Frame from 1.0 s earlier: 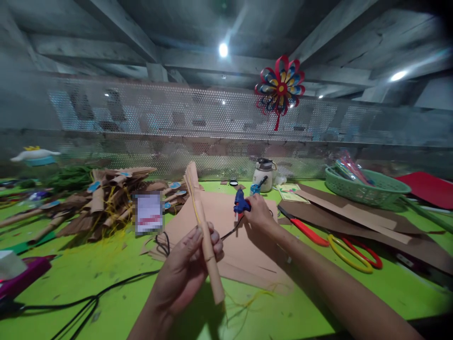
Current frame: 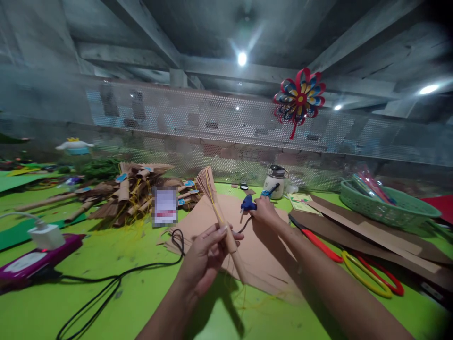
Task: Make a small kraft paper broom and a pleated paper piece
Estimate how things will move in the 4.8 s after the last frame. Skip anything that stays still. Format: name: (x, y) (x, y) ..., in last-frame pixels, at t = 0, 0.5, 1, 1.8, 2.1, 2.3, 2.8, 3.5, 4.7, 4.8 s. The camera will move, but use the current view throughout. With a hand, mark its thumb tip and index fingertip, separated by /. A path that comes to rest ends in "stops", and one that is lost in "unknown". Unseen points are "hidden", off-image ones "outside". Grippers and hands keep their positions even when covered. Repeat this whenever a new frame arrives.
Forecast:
kraft paper broom with yellow string: (224, 225) (230, 226) (234, 228) (217, 218) (216, 216) (212, 210) (214, 219) (224, 223) (250, 226) (244, 226)
blue hot glue gun: (248, 203) (254, 212) stops
left hand: (228, 230)/(231, 229) (238, 234)/(240, 234) (242, 236)/(243, 238) (227, 223)/(224, 222) (229, 223)/(227, 223) (229, 223)/(226, 220) (223, 221)/(224, 221) (228, 226)/(230, 227) (259, 245)/(259, 247) (253, 240)/(254, 239)
right hand: (252, 210)/(254, 206) (246, 240)/(242, 253) (241, 250)/(240, 265) (251, 244)/(246, 249) (224, 262)/(224, 258) (228, 246)/(224, 251) (251, 247)/(256, 254) (252, 274)/(258, 284) (249, 234)/(245, 237) (251, 230)/(245, 231)

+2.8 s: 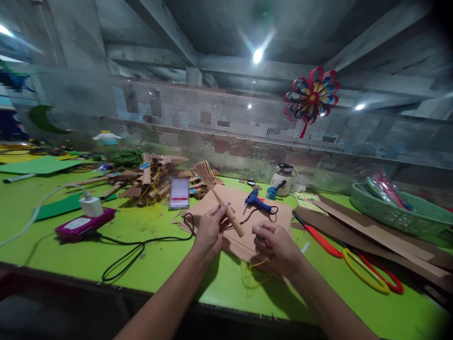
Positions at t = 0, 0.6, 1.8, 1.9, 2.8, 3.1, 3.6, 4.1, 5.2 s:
kraft paper broom with yellow string: (222, 202) (230, 207) (252, 210) (248, 210) (225, 196) (227, 194) (225, 195) (224, 196) (243, 198)
left hand: (229, 204)/(230, 205) (233, 209)/(235, 211) (259, 225)/(259, 228) (255, 221)/(256, 222) (234, 200)/(236, 198) (236, 197)/(239, 195) (232, 198)/(235, 197) (232, 200)/(235, 200) (250, 206)/(253, 205)
right hand: (252, 227)/(256, 234) (251, 251)/(256, 260) (251, 216)/(247, 219) (253, 214)/(248, 215) (230, 231)/(228, 238) (235, 235)/(242, 244) (233, 247)/(240, 261) (238, 265)/(243, 275) (253, 209)/(243, 218)

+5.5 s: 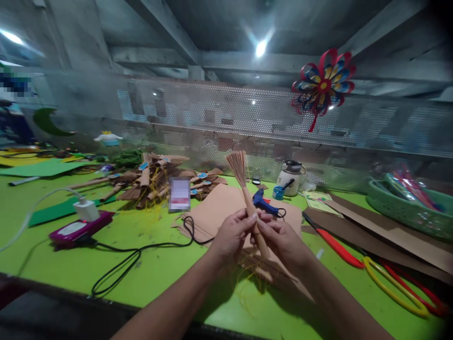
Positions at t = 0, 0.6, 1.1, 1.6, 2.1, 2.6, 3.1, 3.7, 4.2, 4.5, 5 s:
left hand: (260, 216)/(264, 214) (257, 214)/(259, 217) (257, 216)/(260, 221) (255, 215)/(258, 222) (258, 215)/(261, 217) (260, 219)/(259, 223) (260, 223)/(265, 220) (251, 214)/(251, 211) (252, 212)/(247, 207) (249, 208)/(256, 212) (250, 211)/(252, 213)
right hand: (258, 222)/(248, 234) (257, 228)/(249, 239) (256, 227)/(250, 230) (254, 226)/(247, 237) (254, 226)/(249, 236) (254, 236)/(245, 239) (263, 231)/(251, 232) (244, 234)/(244, 241) (248, 233)/(244, 246) (250, 233)/(244, 243) (251, 233)/(242, 250)

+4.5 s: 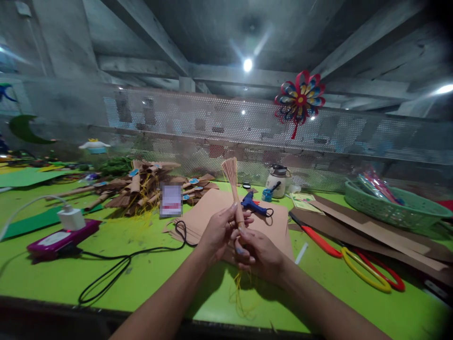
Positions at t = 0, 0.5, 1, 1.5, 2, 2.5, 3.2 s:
kraft paper broom with yellow string: (237, 206) (235, 208) (233, 207) (232, 208) (227, 208) stops
left hand: (239, 207)/(246, 211) (240, 209)/(243, 212) (234, 207)/(240, 208) (235, 207)/(238, 209) (229, 207)/(232, 206) (229, 207)/(233, 205) (222, 203)/(234, 203)
right hand: (241, 229)/(236, 240) (242, 230)/(234, 247) (241, 229)/(231, 238) (241, 228)/(230, 238) (238, 231)/(228, 245) (230, 240)/(225, 250) (232, 240)/(227, 249)

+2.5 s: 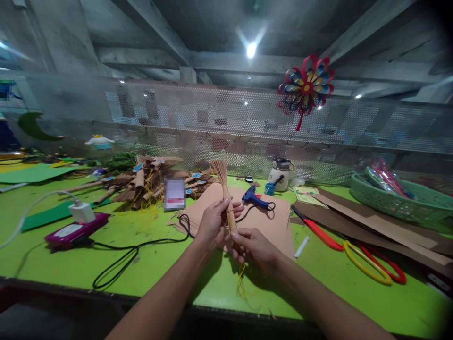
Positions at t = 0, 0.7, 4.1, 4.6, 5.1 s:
kraft paper broom with yellow string: (228, 200) (231, 199) (209, 203) stops
brown kraft paper sheet: hidden hidden hidden outside (262, 223)

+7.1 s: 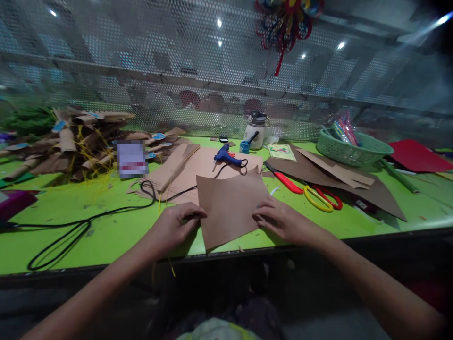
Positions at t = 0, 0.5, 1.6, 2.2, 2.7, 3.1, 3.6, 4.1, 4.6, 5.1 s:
brown kraft paper sheet: (234, 208) (235, 209) (230, 209) (234, 218) (230, 221) (235, 206) (231, 205) (230, 203) (228, 200) (226, 201)
left hand: (198, 221)/(207, 219) (194, 219)/(206, 213) (199, 201)/(208, 194) (197, 208)/(208, 199) (195, 208)/(206, 203) (194, 214)/(206, 203) (214, 196)/(212, 199) (210, 197)/(199, 204) (209, 198)/(196, 207) (211, 196)/(200, 188)
right hand: (261, 221)/(255, 219) (262, 228)/(253, 226) (253, 229)/(245, 226) (277, 249)/(252, 230) (279, 252)/(256, 230) (273, 218)/(271, 224) (259, 202)/(255, 204) (255, 197)/(249, 188) (240, 188)/(238, 190) (242, 188)/(239, 191)

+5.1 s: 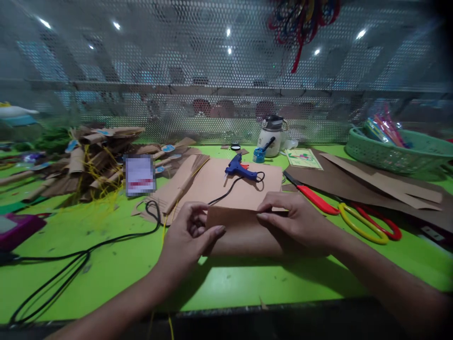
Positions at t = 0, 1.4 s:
brown kraft paper sheet: (243, 233) (242, 283)
left hand: (223, 227)/(210, 213) (214, 267)/(207, 278)
right hand: (263, 216)/(259, 220) (238, 252)/(242, 253)

